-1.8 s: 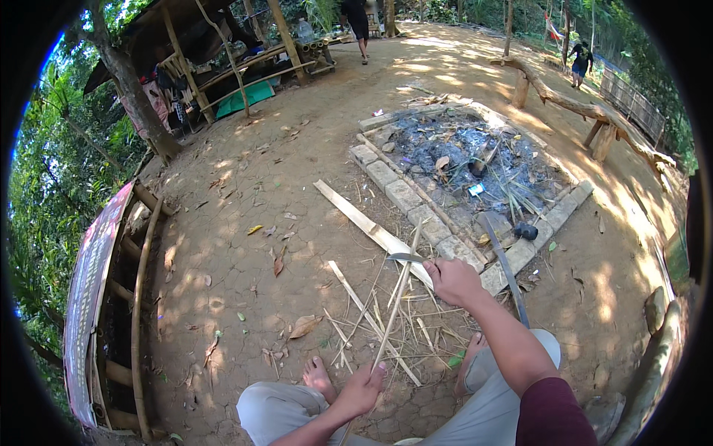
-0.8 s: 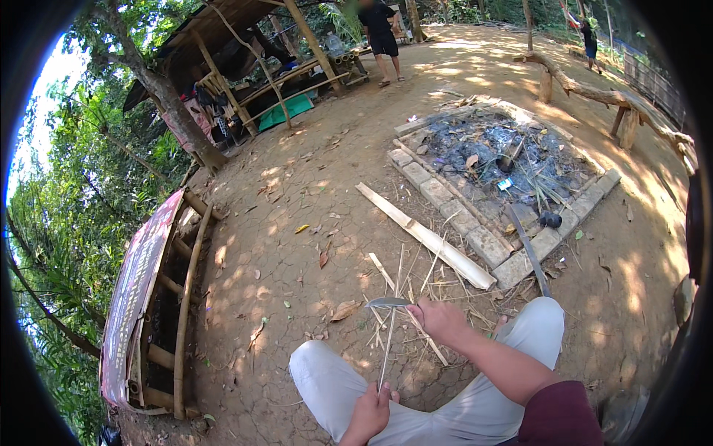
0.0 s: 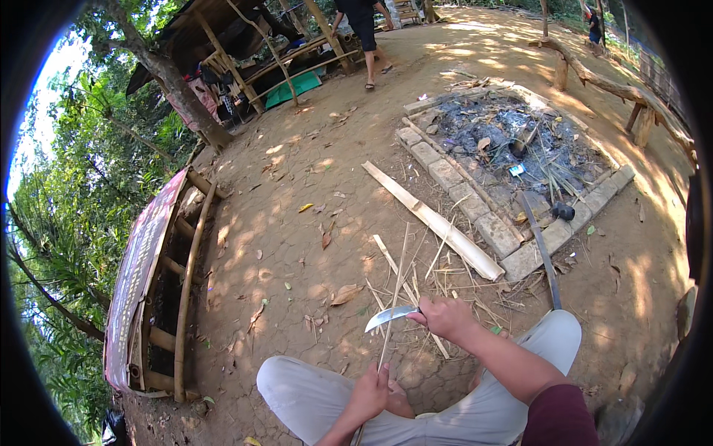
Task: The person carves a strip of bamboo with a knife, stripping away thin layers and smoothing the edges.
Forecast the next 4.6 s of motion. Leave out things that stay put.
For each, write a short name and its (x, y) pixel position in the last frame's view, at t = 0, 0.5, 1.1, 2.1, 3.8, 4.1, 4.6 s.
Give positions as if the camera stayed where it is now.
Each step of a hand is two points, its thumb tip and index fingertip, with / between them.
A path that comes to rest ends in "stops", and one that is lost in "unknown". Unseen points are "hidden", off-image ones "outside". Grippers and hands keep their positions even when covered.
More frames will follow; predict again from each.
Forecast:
curved carving knife: (403, 312) (435, 280) (436, 295) (415, 330) (428, 310) (418, 305) (403, 314)
long bamboo strip with dark outer skin: (387, 340) (402, 348) (407, 372) (386, 392) (321, 290) (299, 303) (305, 334)
left hand: (387, 366)/(382, 376) (395, 378)/(389, 386) (394, 406)/(394, 404) (381, 409)/(369, 411) (326, 363)/(339, 366) (205, 327)/(229, 311) (173, 306)/(197, 282)
right hand: (410, 316)/(432, 308) (436, 295)/(448, 304) (446, 302)/(463, 299) (409, 348)/(413, 340) (414, 328)/(417, 326) (411, 333)/(413, 332) (403, 339)/(405, 335)

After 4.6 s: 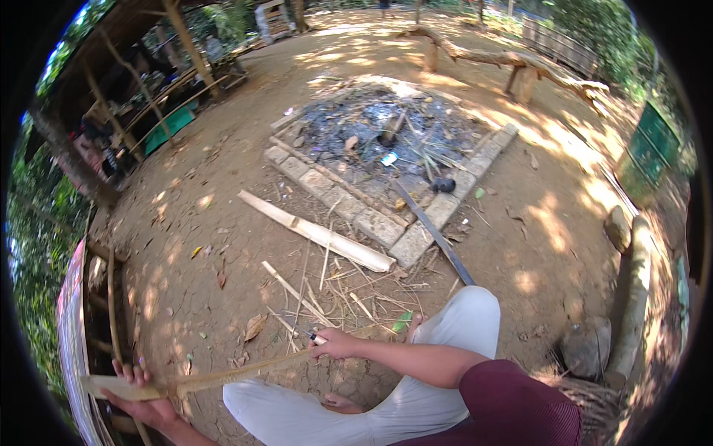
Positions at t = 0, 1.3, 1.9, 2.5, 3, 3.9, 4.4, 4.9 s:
curved carving knife: (303, 332) (309, 319) (302, 319) (309, 310) (309, 315) (307, 331) (306, 322) (311, 328)
long bamboo strip with dark outer skin: (217, 379) (220, 382) (225, 374) (215, 349) (237, 349) (216, 338) (194, 367) (245, 344)
left hand: (104, 386)/(113, 357) (107, 427)/(158, 415) (117, 424)/(163, 402) (116, 378)/(158, 359) (155, 365)/(202, 347) (143, 393)/(193, 354) (93, 416)/(132, 395) (159, 363)/(199, 340)
right hand: (312, 355)/(313, 351) (312, 337)/(311, 324) (312, 335)/(310, 319) (316, 326)/(316, 316) (316, 329)/(316, 324) (312, 344)/(313, 334) (311, 336)/(312, 323) (317, 337)/(321, 332)

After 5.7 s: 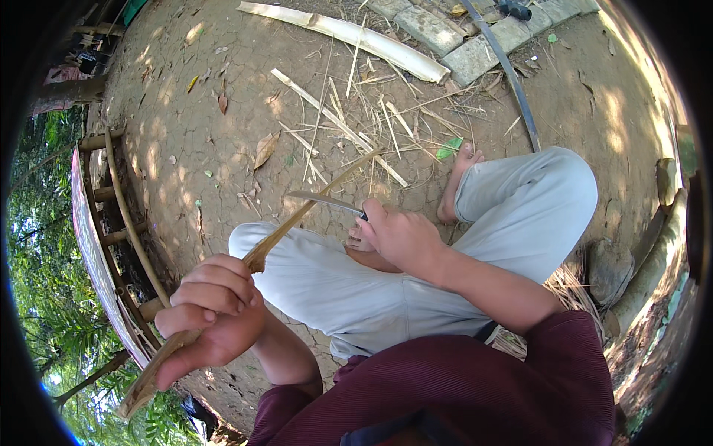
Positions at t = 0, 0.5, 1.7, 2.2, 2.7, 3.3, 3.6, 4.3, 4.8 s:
curved carving knife: (343, 205) (372, 168) (385, 146) (386, 164) (385, 161) (387, 152) (387, 151) (359, 169) (369, 159)
long bamboo strip with dark outer skin: (267, 245) (277, 257) (235, 247) (251, 250) (243, 245) (277, 235) (266, 226) (266, 241) (278, 250)
left hand: (166, 386)/(207, 320) (184, 401)/(227, 332) (168, 365)/(209, 301) (186, 384)/(237, 314) (181, 373)/(222, 306) (170, 394)/(198, 326) (143, 373)/(177, 309) (161, 380)/(190, 319) (178, 399)/(207, 336)
right hand: (360, 228)/(374, 219) (387, 186)/(398, 185) (393, 166)/(396, 161) (395, 171)/(398, 171) (396, 171)/(401, 167) (396, 173)/(399, 164) (397, 164)/(400, 165) (373, 190)/(378, 189) (381, 180)/(384, 179)

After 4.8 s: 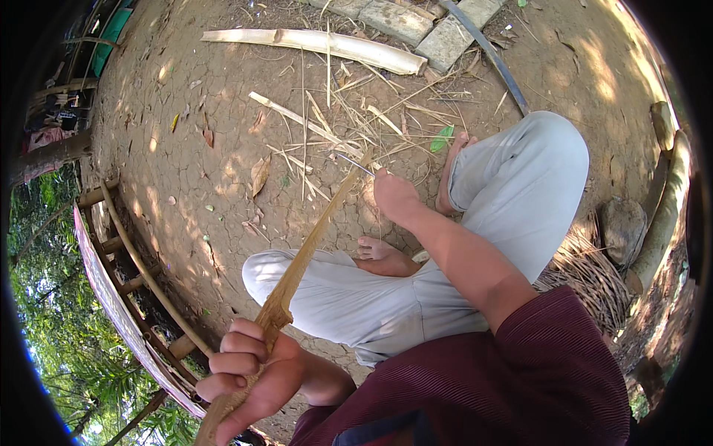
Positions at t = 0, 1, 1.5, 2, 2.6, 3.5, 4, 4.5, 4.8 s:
curved carving knife: (362, 167) (368, 157) (364, 166) (379, 151) (343, 187) (303, 282) (308, 270) (327, 251) (325, 238)
long bamboo strip with dark outer skin: (285, 290) (261, 277) (272, 271) (278, 285) (244, 269) (248, 303) (246, 310) (236, 339) (231, 341)
left hand: (221, 441)/(236, 383) (180, 410)/(198, 362) (196, 431)/(211, 372) (204, 435)/(222, 380) (161, 389)/(182, 337) (195, 435)/(184, 377) (175, 422)/(187, 376) (179, 407)/(197, 370) (173, 388)/(196, 353)
right hand: (378, 187)/(382, 184) (387, 173)/(388, 170) (384, 181)/(385, 179) (391, 163)/(395, 162) (353, 204)/(364, 200) (327, 304)/(335, 287) (335, 285)/(346, 273) (344, 268)/(361, 257) (343, 275)/(349, 268)

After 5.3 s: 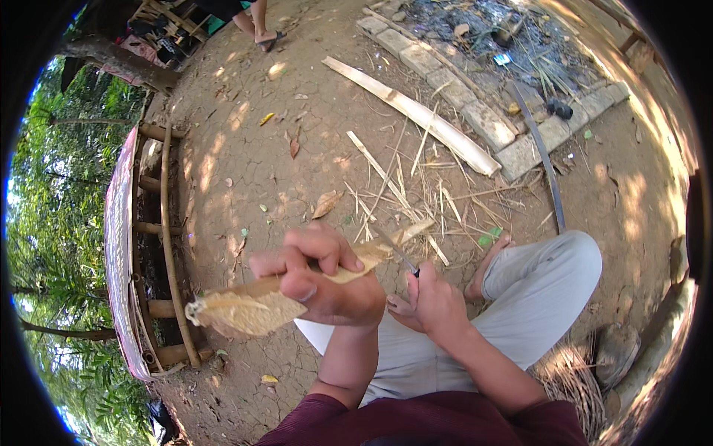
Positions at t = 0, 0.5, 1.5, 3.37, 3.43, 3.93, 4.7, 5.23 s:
curved carving knife: (404, 258) (429, 215) (424, 213) hidden hidden (419, 216) (409, 215) (433, 210)
long bamboo strip with dark outer skin: (351, 262) (377, 113) (354, 139) (343, 217) (333, 211) (270, 229) (357, 139) (262, 92)
left hand: (272, 278)/(310, 265) (410, 60)/(392, 120) (374, 75)/(346, 116) (223, 184)/(235, 203) (223, 180)/(233, 196) (103, 194)/(149, 217) (377, 193)/(373, 195) (301, 151)/(310, 153)
right hand: (408, 276)/(423, 273) (427, 228)/(439, 235) (425, 239)/(434, 248) (451, 272)/(453, 272) (452, 266)/(452, 264) (407, 246)/(421, 230) (390, 259)/(395, 254) (411, 239)/(417, 244)

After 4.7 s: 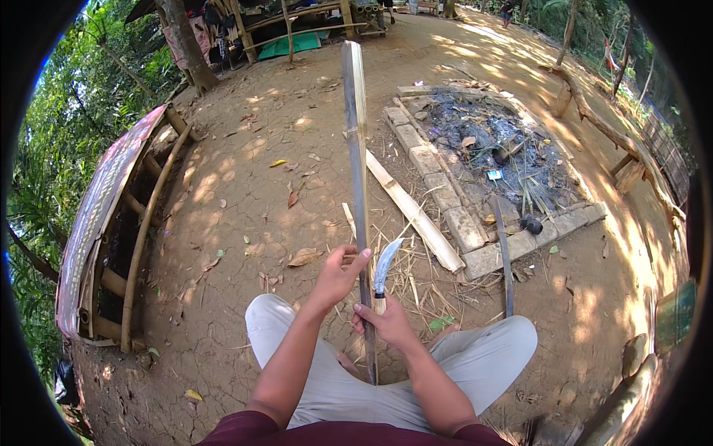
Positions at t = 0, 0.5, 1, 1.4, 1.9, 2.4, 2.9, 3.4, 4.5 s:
curved carving knife: (381, 277) (400, 278) (407, 266) (422, 247) (402, 248) (389, 249) (387, 261) (418, 233) (430, 223)
long bamboo strip with dark outer skin: (361, 206) (317, 144) (243, 187) (277, 272) (314, 334) (348, 275) (373, 273) (384, 282) (389, 292)
left hand: (364, 250)/(357, 254) (327, 197)/(330, 202) (273, 208)/(283, 211) (282, 296)/(239, 294) (307, 356)/(303, 341) (342, 271)/(355, 283) (368, 264)/(379, 276) (377, 274)/(389, 289) (382, 288)/(392, 303)
right hand: (356, 306)/(360, 305) (377, 296)/(380, 303) (376, 290)/(385, 287) (397, 279)/(411, 278) (387, 285)/(389, 277) (388, 269)/(398, 265) (395, 267)/(408, 269) (423, 237)/(437, 243) (435, 225)/(450, 230)

